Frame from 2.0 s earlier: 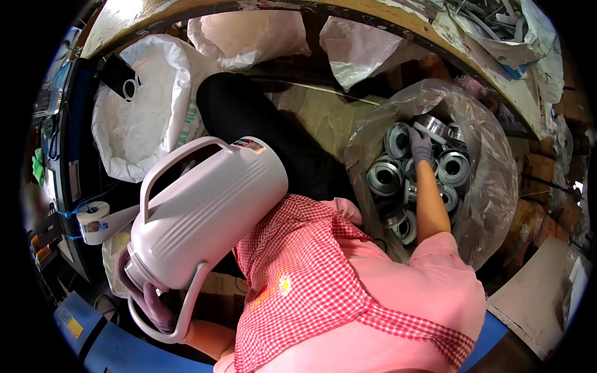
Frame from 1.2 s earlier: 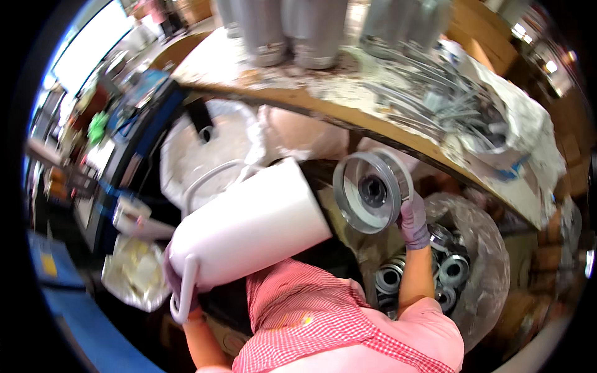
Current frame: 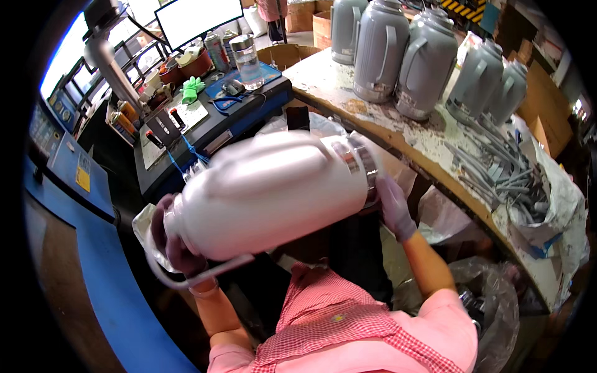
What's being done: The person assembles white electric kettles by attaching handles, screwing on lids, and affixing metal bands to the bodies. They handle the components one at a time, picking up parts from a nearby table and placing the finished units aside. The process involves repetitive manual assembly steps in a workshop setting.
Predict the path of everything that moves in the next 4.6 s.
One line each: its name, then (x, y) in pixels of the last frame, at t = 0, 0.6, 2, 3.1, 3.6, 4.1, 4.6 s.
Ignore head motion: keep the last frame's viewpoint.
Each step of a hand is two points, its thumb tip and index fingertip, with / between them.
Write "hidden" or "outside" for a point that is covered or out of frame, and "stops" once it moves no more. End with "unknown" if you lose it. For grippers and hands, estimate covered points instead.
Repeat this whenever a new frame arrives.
pale grey kettle with swing handle: (271, 196) (299, 229) (374, 42) (389, 44) stops
round kettle base with metal band: (366, 173) hidden (368, 83) (381, 77) stops
pale grey kettle body: hidden hidden hidden (211, 343) (247, 259) (297, 259) (301, 271)
thin grey plastic sprue: hidden hidden hidden hidden hidden (268, 186) (274, 216)
left hand: (195, 238)/(176, 213) (187, 200)/(222, 198) (189, 307)/(188, 299) (220, 321)/(216, 325) (187, 273)/(201, 249) (267, 229)/(278, 201) (291, 233)/(298, 207)
right hand: (380, 179)/(367, 187) (373, 246)/(359, 239) (377, 60)/(393, 64) (291, 221)/(288, 215) (296, 251)/(279, 231) (318, 190)/(302, 162) (282, 233)/(290, 229)

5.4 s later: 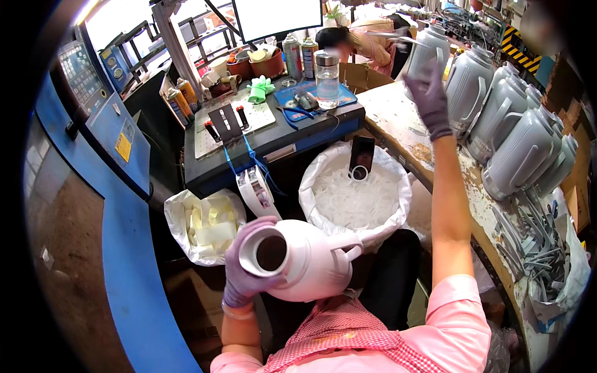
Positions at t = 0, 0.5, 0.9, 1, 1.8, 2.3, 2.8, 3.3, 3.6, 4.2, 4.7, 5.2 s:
pale grey kettle body: (303, 261) (312, 271) (311, 270) (329, 283) (325, 277) (320, 288) (314, 293) (319, 244) (311, 244) (314, 251) (317, 241) (315, 243)
white gasket ring: (359, 173) (356, 174) (357, 191) (335, 260) (335, 274) (333, 289) (328, 282) hidden hidden hidden hidden hidden
left hand: (288, 279)/(269, 228) (317, 294)/(296, 251) (324, 295)/(309, 254) (335, 306)/(339, 268) (352, 281)/(332, 252) (347, 295)/(325, 261) (345, 290)/(323, 258) (306, 302)/(251, 255) (327, 300)/(285, 276) (324, 301)/(286, 276) (317, 303)/(281, 275) (315, 302)/(281, 273)
right hand: (411, 86)/(418, 83) (359, 175)/(364, 164) (355, 190)/(357, 187) (347, 261)/(338, 252) (340, 280)/(335, 273) (338, 314)/(341, 302) (326, 271)/(329, 253) (431, 186)/(403, 177) (337, 171)/(335, 155) (272, 211)/(271, 208) (356, 195)/(355, 198) (349, 195)/(348, 198)

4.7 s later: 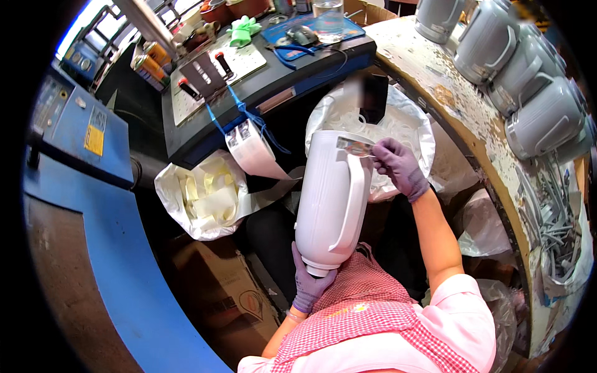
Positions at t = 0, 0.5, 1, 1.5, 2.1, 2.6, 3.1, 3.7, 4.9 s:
pale grey kettle body: (332, 200) (327, 203) (326, 203) (317, 197) outside (193, 38) (197, 37) (186, 44) (186, 44)
small printed sticker: (355, 146) (347, 146) (340, 149) (338, 136) hidden hidden hidden hidden hidden
clear glass water bottle: (328, 19) (328, 19) (328, 19) (328, 19) (328, 19) (328, 19) (328, 19) (328, 19) (390, 220)
silver bottle lid: outside outside outside outside outside outside outside outside (394, 200)
left hand: (336, 269)/(294, 241) (334, 269)/(294, 239) (331, 269)/(293, 240) (308, 273)/(271, 241) (286, 216)/(291, 208) (304, 220)/(301, 214) (308, 218)/(306, 212) (316, 81)/(286, 57) (396, 231)/(382, 189)
right hand: (377, 146)/(375, 148) (368, 144)/(367, 148) (386, 142)/(391, 135) (361, 109)/(360, 87) (311, 21)/(308, 24) (221, 35)/(227, 33) (224, 38)/(240, 11) (367, 181)/(358, 172) (385, 230)/(394, 178)

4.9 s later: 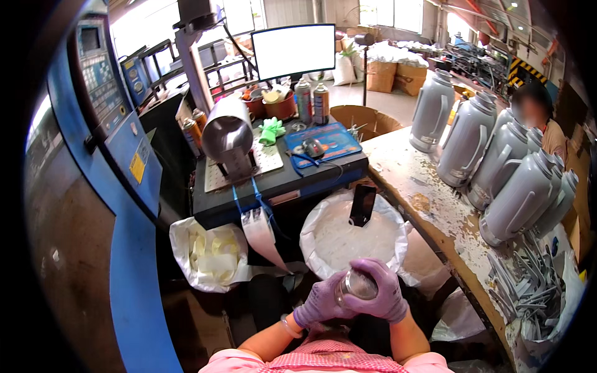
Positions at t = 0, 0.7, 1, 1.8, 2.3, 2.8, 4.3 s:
clear glass water bottle: (347, 292) (313, 312) (307, 318) (293, 318) (281, 330) (301, 322) (299, 318)
silver bottle lid: (361, 284) (338, 302) (363, 290) (425, 253) (406, 264) (405, 263) hidden
left hand: (358, 307)/(351, 275) (334, 323)/(323, 287) (332, 327)/(330, 291) (309, 318)/(294, 264) (276, 299)/(253, 273) (269, 283)/(242, 257) (267, 278)/(235, 246)
right hand: (344, 300)/(353, 263) (332, 323)/(315, 288) (338, 320)/(315, 318) (411, 283)/(437, 232) (408, 285)/(411, 252) (398, 287)/(402, 253) (394, 288)/(399, 256)

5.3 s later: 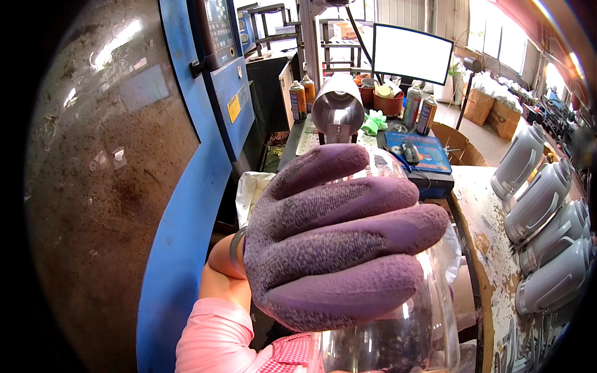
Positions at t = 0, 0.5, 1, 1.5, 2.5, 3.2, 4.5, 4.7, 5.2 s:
clear glass water bottle: (392, 303) (390, 304) (375, 271) (377, 292) (376, 310) (429, 265) (432, 143) stops
silver bottle lid: hidden hidden hidden (428, 301) (400, 310) (447, 268) hidden hidden (444, 117)
pale grey kettle body: hidden hidden hidden hidden hidden hidden (218, 327) (224, 332) (234, 296)
left hand: (387, 258)/(394, 211) (386, 260)/(394, 213) (385, 262)/(393, 209) (370, 316)/(386, 266) (362, 331)/(395, 295) (413, 289)/(437, 248) (225, 322)/(200, 319) (224, 327)/(201, 331) (218, 297)/(211, 288)
right hand: (435, 311)/(448, 285) (432, 311)/(447, 287) (443, 318)/(442, 293) (415, 329)/(436, 283) (410, 310)/(412, 288) (445, 293)/(470, 244) (389, 314)/(388, 296) (376, 317)/(372, 297) (332, 327)/(328, 313)

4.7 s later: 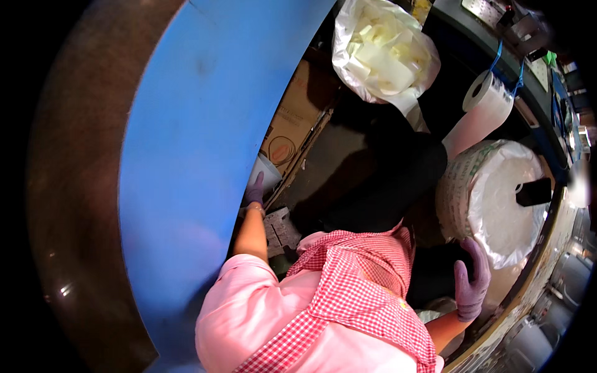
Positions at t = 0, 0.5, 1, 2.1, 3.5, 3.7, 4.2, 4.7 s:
pale grey kettle body: (263, 177) (292, 140) (440, 214) (479, 298) (490, 260) (490, 266) (497, 226) (465, 204)
left hand: (265, 172)/(236, 172) (271, 139)/(264, 124) (359, 143)/(407, 112) (477, 308)/(511, 274) (478, 278)/(513, 249) (476, 284)/(513, 256) (467, 283)/(526, 236) (406, 233)/(427, 195)
right hand: (457, 268)/(468, 243) (414, 254)/(417, 232) (442, 293)/(467, 241) unknown

